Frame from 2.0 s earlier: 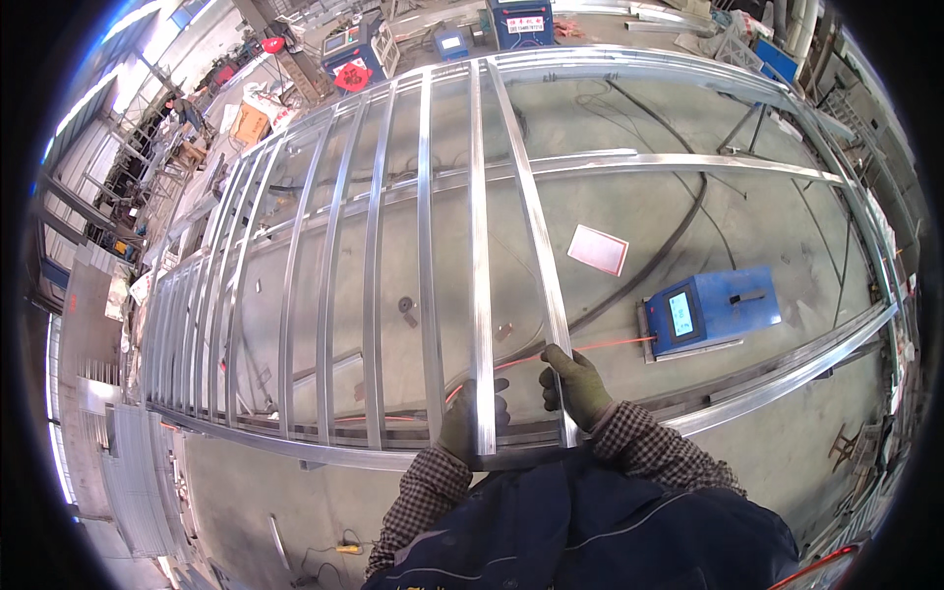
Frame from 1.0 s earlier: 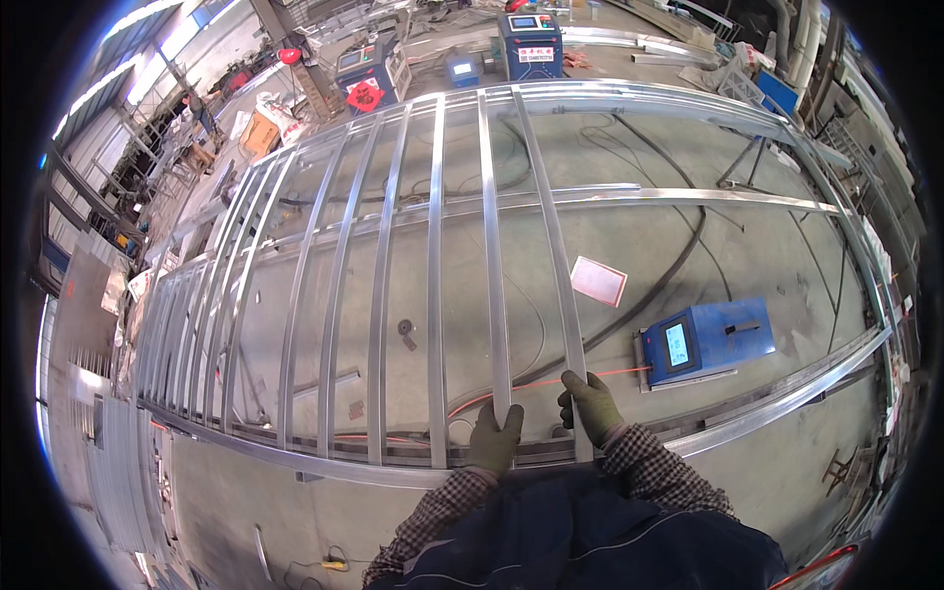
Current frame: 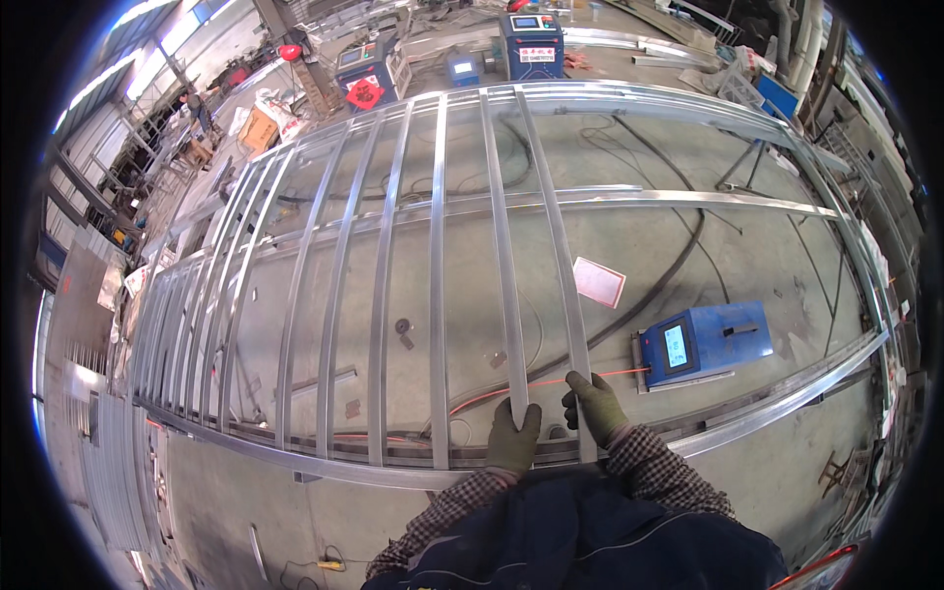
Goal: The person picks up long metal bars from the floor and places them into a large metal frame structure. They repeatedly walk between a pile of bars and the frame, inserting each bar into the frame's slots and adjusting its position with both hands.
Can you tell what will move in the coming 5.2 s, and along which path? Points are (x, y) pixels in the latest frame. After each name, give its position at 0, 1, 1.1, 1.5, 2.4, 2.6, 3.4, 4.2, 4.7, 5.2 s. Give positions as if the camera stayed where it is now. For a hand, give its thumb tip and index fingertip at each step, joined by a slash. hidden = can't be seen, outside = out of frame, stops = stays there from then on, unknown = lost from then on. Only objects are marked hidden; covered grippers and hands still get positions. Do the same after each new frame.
long silver metal bar: (504, 265) (523, 262) (521, 261) (507, 264) (515, 355) (513, 352) (503, 256) stops
long silver metal bar: (563, 258) (567, 255) (568, 254) (569, 258) (591, 326) (593, 333) (576, 262) (571, 247) (581, 283) (595, 325)
left hand: (535, 406)/(515, 400) (565, 405)/(545, 392) (561, 406)/(540, 393) (539, 408)/(513, 389) (523, 418)/(520, 412) (520, 417)/(518, 411) (583, 444)/(572, 419) (602, 451)/(595, 436) (607, 452)/(594, 434) (595, 489)/(580, 458)
right hand: (570, 374)/(570, 383) (581, 372)/(578, 380) (581, 373)/(579, 381) (580, 373)/(578, 381) (594, 370)/(586, 377) (596, 373)/(587, 375) (607, 368)/(574, 369) (582, 374)/(584, 355) (591, 378)/(590, 375) (596, 376)/(595, 376)

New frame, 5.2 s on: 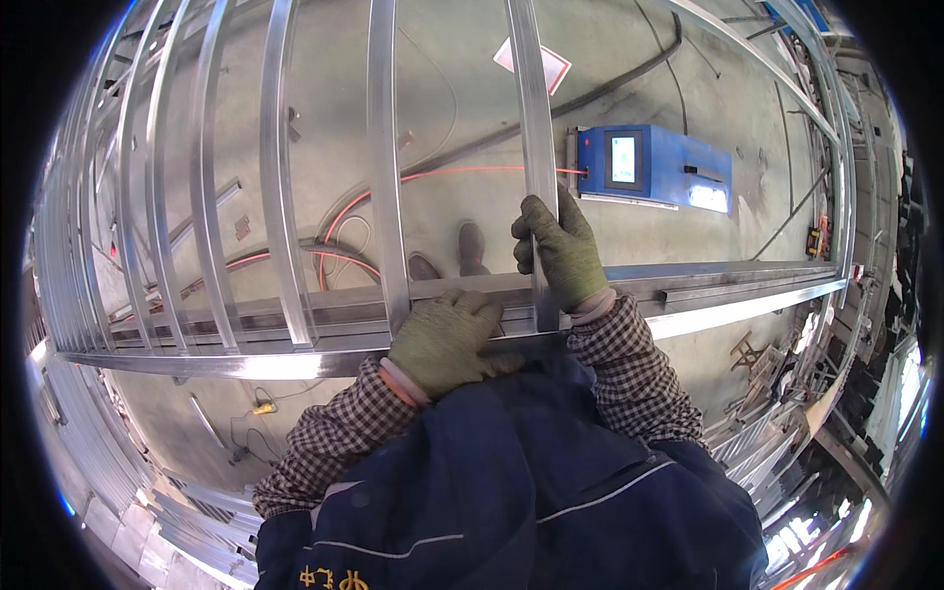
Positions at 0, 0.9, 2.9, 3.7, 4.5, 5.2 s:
long silver metal bar: (535, 118) (506, 83) hidden hidden hidden hidden
left hand: (514, 364)/(496, 311) (512, 361)/(505, 318) (405, 457)/(411, 452) (298, 471)/(306, 465) (178, 450)/(185, 446) (148, 431)/(154, 431)
right hand: (528, 198)/(525, 194) (496, 200)/(496, 196) (433, 319)/(433, 315) (212, 370)/(219, 360) (169, 358)/(172, 350) (113, 354)/(117, 351)

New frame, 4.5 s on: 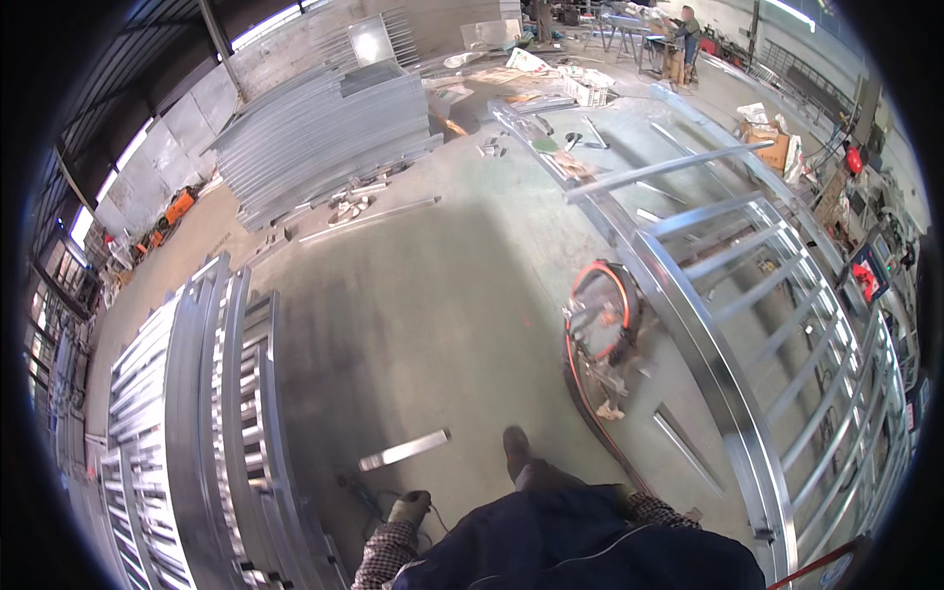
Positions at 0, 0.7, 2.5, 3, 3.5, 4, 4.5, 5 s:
left hand: (428, 496)/(429, 500) (387, 357)/(387, 367) (432, 115)/(432, 121) (457, 102)/(456, 108) (470, 119)/(471, 124) (473, 123)/(475, 128) (473, 122)/(473, 127) (474, 117)/(475, 121)
right hand: (602, 499)/(603, 494) (523, 305)/(526, 315) (502, 129)/(501, 134) (490, 92)/(492, 96) (472, 104)/(471, 108) (474, 102)/(472, 106) (476, 101)/(475, 106) (481, 108)/(482, 111)

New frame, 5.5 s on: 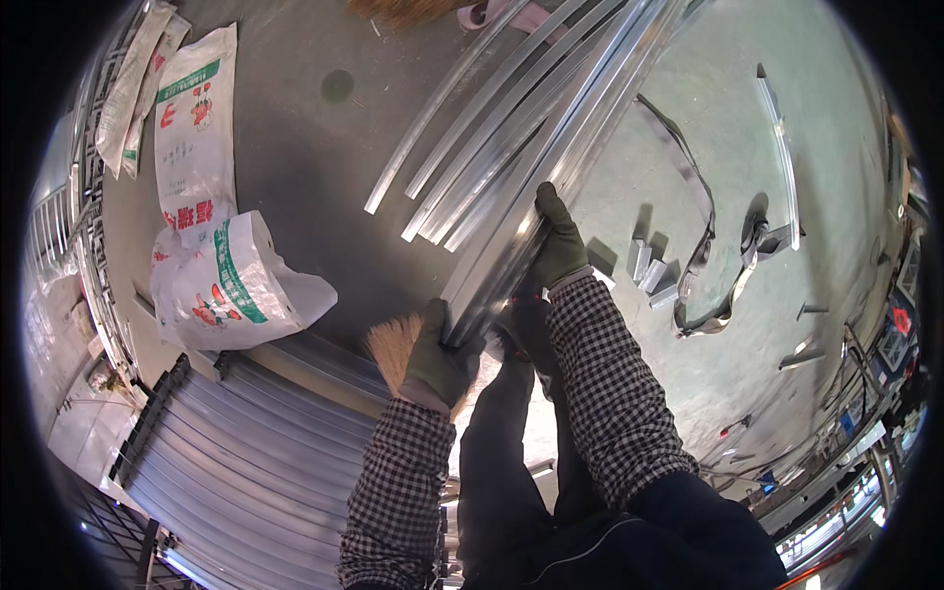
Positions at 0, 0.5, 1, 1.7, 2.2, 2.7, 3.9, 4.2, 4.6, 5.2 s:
bundle of silver metal bars: (549, 170) (566, 150) (569, 147) (727, 260) (732, 486) (731, 551) outside outside (627, 583) (650, 575)
left hand: (432, 296)/(456, 310) (430, 303)/(418, 283) (508, 268)/(466, 252) (427, 581)/(389, 527) (369, 546)/(349, 516) (583, 589)/(618, 554) outside/(647, 578) (639, 588)/(640, 572) (645, 585)/(647, 571) (666, 577)/(669, 565)
right hand: (546, 191)/(530, 190) (541, 182)/(527, 185) (559, 169)/(524, 184) (613, 167)/(548, 164) (676, 424)/(630, 392) outside/(725, 585) outside/(638, 585) outside/(633, 576) (639, 587)/(649, 578) (661, 579)/(669, 568)

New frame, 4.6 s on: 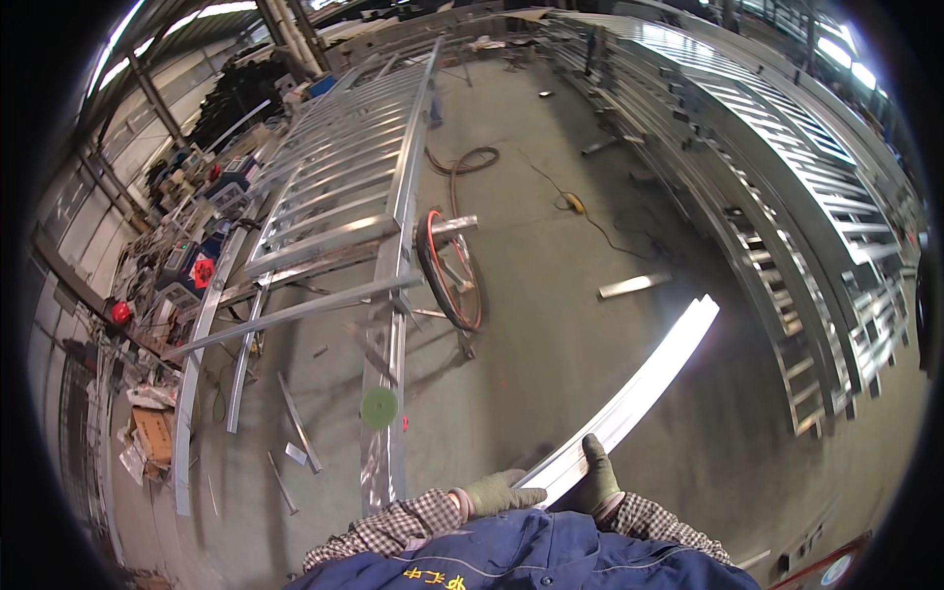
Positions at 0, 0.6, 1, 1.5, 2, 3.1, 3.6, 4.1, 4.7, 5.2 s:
bundle of silver metal bars: (631, 403) (611, 243) (577, 172) (547, 124) (523, 101) (476, 59) (423, 67) (399, 90) (404, 98) (412, 100)
left hand: (545, 492)/(537, 483) (552, 253)/(541, 270) (540, 161)/(536, 180) (512, 108)/(509, 121) (496, 83)/(492, 96) (469, 52)/(468, 64) (440, 52)/(437, 60) (423, 63)/(421, 75) (418, 70)/(416, 79) (427, 66)/(417, 70)
right hand: (588, 438)/(550, 443) (576, 218)/(550, 237) (551, 143)/(533, 172) (522, 94)/(506, 109) (502, 83)/(498, 103) (466, 42)/(458, 53) (429, 55)/(428, 62) (408, 70)/(409, 76) stops

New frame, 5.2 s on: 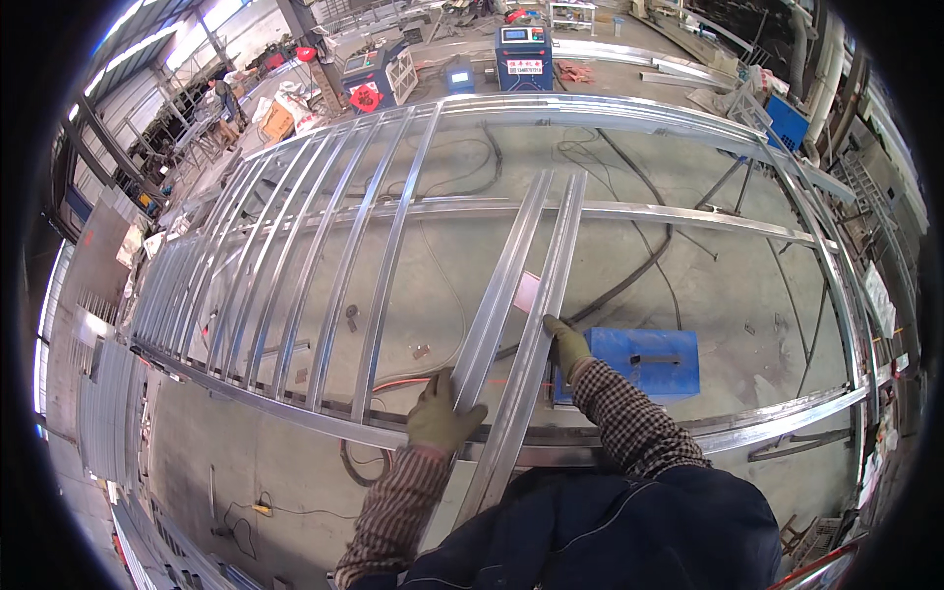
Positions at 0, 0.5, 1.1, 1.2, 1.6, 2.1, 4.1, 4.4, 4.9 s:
bundle of silver metal bars: (534, 339) (545, 320) stops
long silver metal bar: (484, 317) (471, 348) (481, 311) (481, 291) (448, 250) (445, 246) (440, 330) stops
long silver metal bar: (499, 320) (484, 347) (484, 327) (484, 324) (484, 310) (484, 310) (476, 358) (475, 354) (465, 370)
left hand: (481, 411)/(436, 369) (444, 519)/(393, 481) (442, 519)/(415, 492) (438, 514)/(408, 490) (442, 438)/(418, 414) (447, 401)/(428, 384) (443, 521)/(415, 497) (444, 520)/(419, 502) (430, 530)/(405, 516)
right hand: (549, 314)/(547, 317) (482, 316)/(492, 319) (481, 310)/(482, 302) (475, 288)/(478, 281) (449, 224)/(454, 217) (452, 218)/(454, 208) (502, 351)/(505, 345) (521, 378)/(531, 375) (534, 419)/(537, 412)

